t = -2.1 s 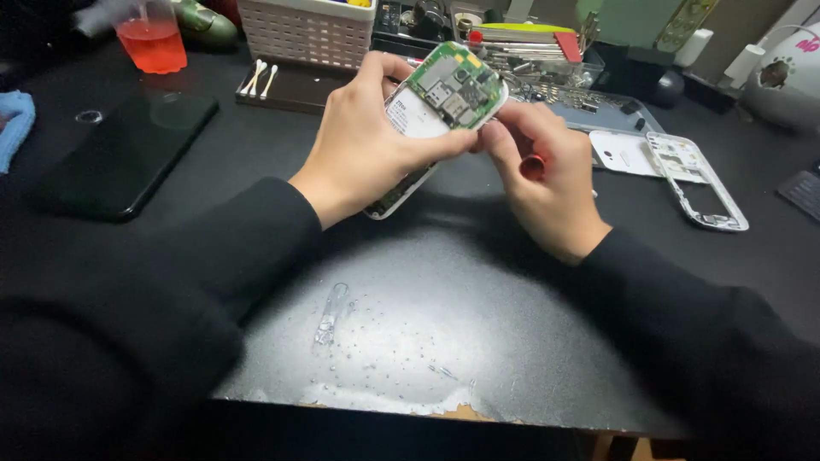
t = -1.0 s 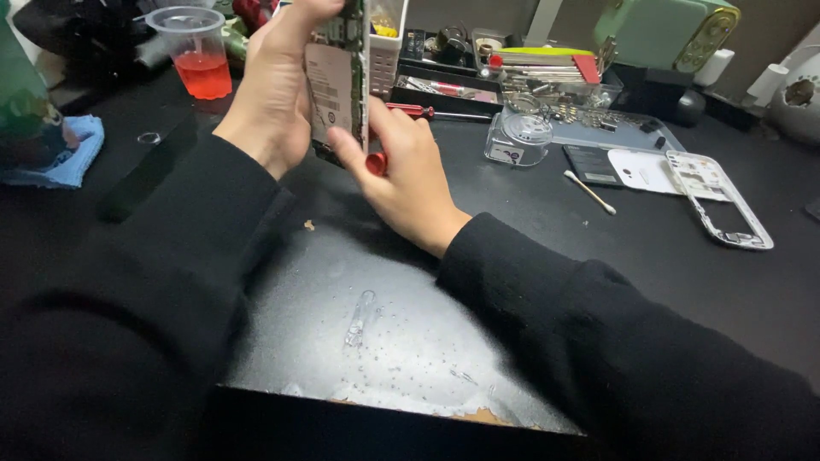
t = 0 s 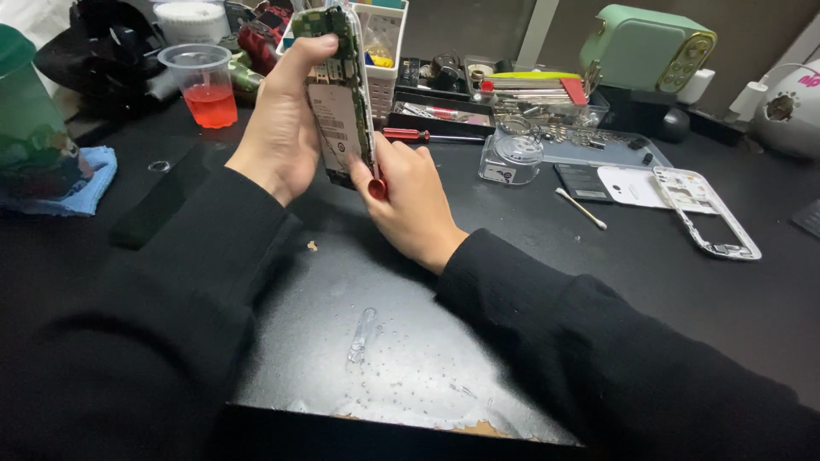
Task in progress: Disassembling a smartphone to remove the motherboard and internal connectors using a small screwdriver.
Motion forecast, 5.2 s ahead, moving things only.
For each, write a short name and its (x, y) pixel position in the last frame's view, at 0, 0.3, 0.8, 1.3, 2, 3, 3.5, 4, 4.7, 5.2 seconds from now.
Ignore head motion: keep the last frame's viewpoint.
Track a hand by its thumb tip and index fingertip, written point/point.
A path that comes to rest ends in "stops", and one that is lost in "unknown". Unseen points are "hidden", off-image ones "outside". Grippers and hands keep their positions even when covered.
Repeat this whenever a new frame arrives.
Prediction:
white smartphone body: (340, 102) (341, 104) (397, 145) (428, 196) (432, 203) (449, 171) (460, 171) (469, 176) (480, 178) (478, 179)
green motherboard: (331, 46) (331, 48) (390, 96) (440, 151) (447, 155) (468, 124) (489, 140) (501, 149) stops
red metal precision screwdriver: (378, 187) (381, 189) (444, 179) (504, 190) (495, 189) (538, 184) (532, 207) (546, 200) (579, 204) (574, 207)
left hand: (332, 44)/(341, 53) (335, 45)/(335, 58) (399, 128)/(380, 102) (444, 169)/(436, 144) (445, 175)/(442, 157) (461, 161)/(457, 113) (478, 178)/(480, 127) (484, 185)/(486, 151) (480, 183)/(478, 152) (479, 185)/(471, 157)
right hand: (351, 159)/(367, 171) (353, 159)/(366, 167) (418, 152)/(422, 123) (461, 169)/(470, 128) (457, 178)/(469, 131) (496, 146)/(509, 116) (494, 158)/(508, 122) (498, 153)/(533, 139) (535, 148)/(573, 140) (526, 148)/(537, 138)

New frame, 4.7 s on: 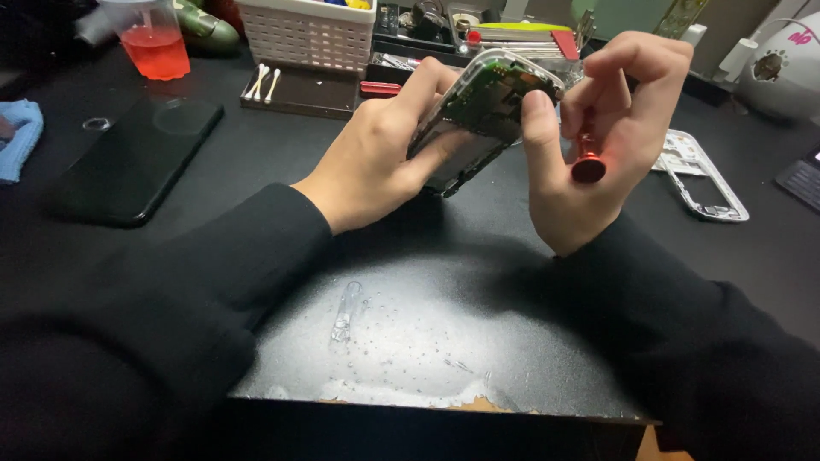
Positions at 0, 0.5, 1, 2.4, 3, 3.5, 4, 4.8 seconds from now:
white smartphone body: (471, 131) (470, 130) (472, 131) (451, 163) (444, 161) (443, 158) (441, 162) (432, 156)
green motherboard: (500, 96) (495, 95) (491, 101) (476, 102) (468, 99) (480, 99) (477, 100) (466, 91)
red metal precision screwdriver: (588, 156) (581, 160) (566, 162) (546, 135) (525, 153) (533, 143) (532, 146) (545, 131)
left hand: (471, 136)/(470, 99) (470, 139)/(462, 105) (470, 145)/(473, 92) (470, 138)/(472, 113) (462, 134)/(451, 120) (449, 90)/(455, 113) (449, 93)/(471, 97) (441, 78)/(486, 93)
right hand: (540, 89)/(585, 78) (529, 90)/(541, 78) (506, 97)/(534, 85) (496, 110)/(509, 86) (473, 139)/(470, 67) (478, 135)/(498, 80) (477, 136)/(494, 86) (465, 120)/(489, 78)

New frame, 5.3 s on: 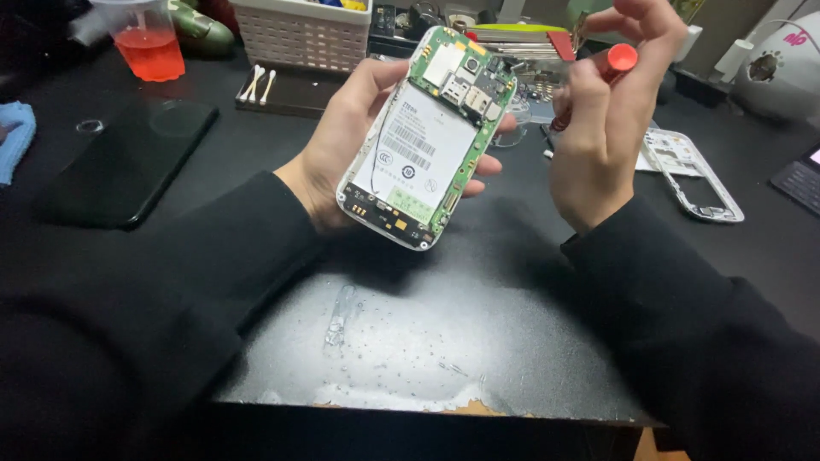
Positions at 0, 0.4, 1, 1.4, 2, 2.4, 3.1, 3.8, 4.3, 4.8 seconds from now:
white smartphone body: (427, 141) (429, 147) (427, 163) (429, 164) (426, 172) (429, 218) (406, 241) (409, 228) (410, 222) (410, 221)
green motherboard: (463, 77) (469, 84) (464, 106) (468, 107) (465, 121) (468, 173) (461, 213) stops
red metal precision screwdriver: (592, 85) (595, 83) (602, 62) (594, 63) (574, 68) (545, 89) (513, 123) (505, 120) (512, 119) (516, 122)
left hand: (411, 61)/(502, 94) (417, 65)/(505, 95) (433, 81)/(500, 112) (436, 84)/(503, 117) (438, 94)/(496, 132) (462, 190)/(472, 165) (466, 252)/(442, 187) (448, 257)/(441, 183) stops
right hand: (587, 70)/(615, 0) (637, 46)/(598, 48) (650, 39)/(640, 47) (640, 41)/(630, 53) (604, 45)/(612, 48) (545, 54)/(602, 44) (471, 139)/(534, 65) (483, 147)/(522, 58) (503, 139)/(527, 59) (489, 137)/(540, 70)

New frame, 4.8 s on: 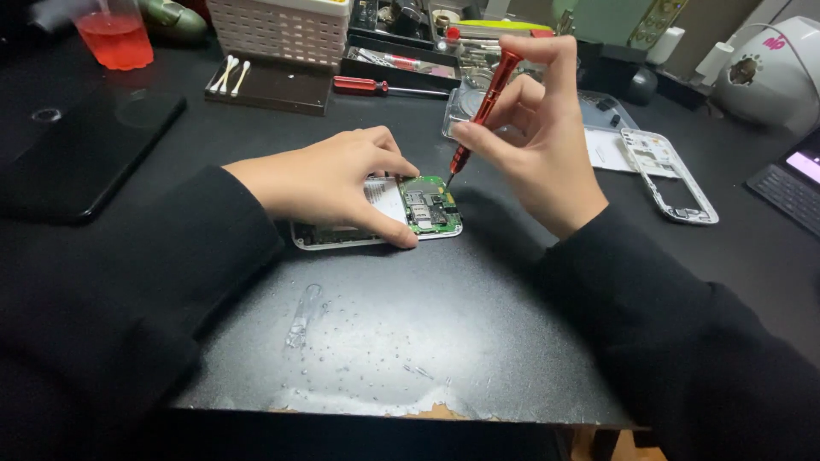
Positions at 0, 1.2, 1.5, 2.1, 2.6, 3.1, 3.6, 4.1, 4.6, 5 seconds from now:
red metal precision screwdriver: (482, 113) (482, 109) (479, 108) (517, 85) (447, 172) (438, 172) (357, 46) (363, 68) (420, 58) (575, 112)
right hand: (455, 128)/(504, 59) (463, 120)/(497, 46) (450, 129)/(491, 43) (493, 111)/(535, 28) (441, 191)/(451, 184) (450, 183)/(460, 180) (359, 67)/(391, 80) (367, 84)/(402, 86) (419, 80)/(441, 87) (565, 133)/(594, 144)

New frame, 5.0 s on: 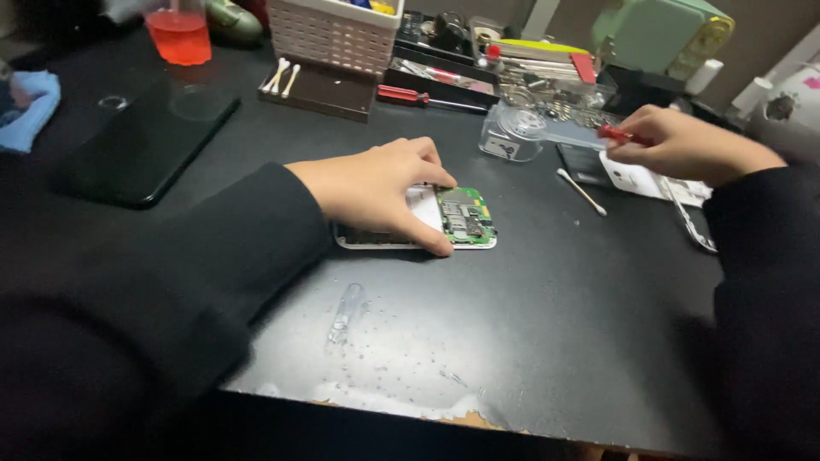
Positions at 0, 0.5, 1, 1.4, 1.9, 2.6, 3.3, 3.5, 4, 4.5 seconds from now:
green motherboard: (466, 216) (466, 215) (465, 213) (468, 214) (469, 204) (479, 123) (423, 55) (418, 53) (418, 53) (424, 58)
red metal precision screwdriver: (618, 134) (642, 153) (648, 156) (759, 72) (520, 208) (602, 167) (557, 222) (553, 208) (555, 201) (550, 195)
tiny black phone component: hidden hidden hidden hidden hidden (511, 220) (507, 216) (511, 199) (518, 186) (511, 180)
left hand: (447, 254)/(455, 188) (448, 254)/(456, 188) (447, 254)/(455, 187) (454, 253)/(457, 190) (452, 242)/(458, 178) (471, 145)/(433, 153) (388, 46)/(435, 69) (382, 48)/(426, 64) (384, 46)/(426, 66) (389, 49)/(433, 71)
right hand: (606, 154)/(634, 168) (630, 167)/(660, 181) (636, 171)/(650, 188) (773, 46)/(740, 62) (486, 247)/(474, 179) (557, 133)/(550, 118) (510, 226)/(509, 223) (516, 204)/(517, 202) (526, 193)/(526, 187) (522, 193)/(511, 177)

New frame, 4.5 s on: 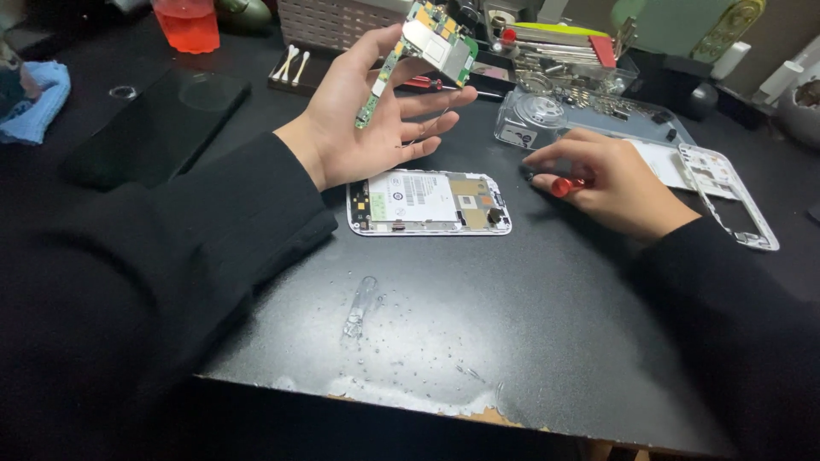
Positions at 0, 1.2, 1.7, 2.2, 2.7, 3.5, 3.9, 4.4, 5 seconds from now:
white smartphone body: (428, 204) (428, 204) (428, 204) (431, 198) (437, 202) (452, 180) (449, 186) (449, 188) (450, 193)
green motherboard: (438, 44) (457, 42) (457, 49) (427, 35) (447, 46) (431, 35) (429, 72) (425, 50) (427, 53)
red metal precision screwdriver: (566, 187) (567, 210) (581, 192) (543, 215) (541, 214) (560, 215) (555, 211) (555, 216) (556, 218)
tiny black phone component: (527, 172) (497, 191) hidden hidden hidden hidden hidden hidden hidden
left hand: (402, 34)/(447, 57) (414, 31)/(447, 74) (415, 32)/(465, 67) (393, 25)/(429, 44) (419, 40)/(451, 61) (396, 23)/(438, 49) (409, 57)/(435, 83) (411, 71)/(429, 60) (418, 78)/(423, 54)
right hand: (537, 185)/(525, 168) (505, 204)/(503, 202) (524, 186)/(506, 184) (499, 234)/(482, 178) (499, 242)/(493, 186) (508, 220)/(515, 144) (509, 218)/(501, 145) (507, 223)/(504, 150) (510, 230)/(503, 161)

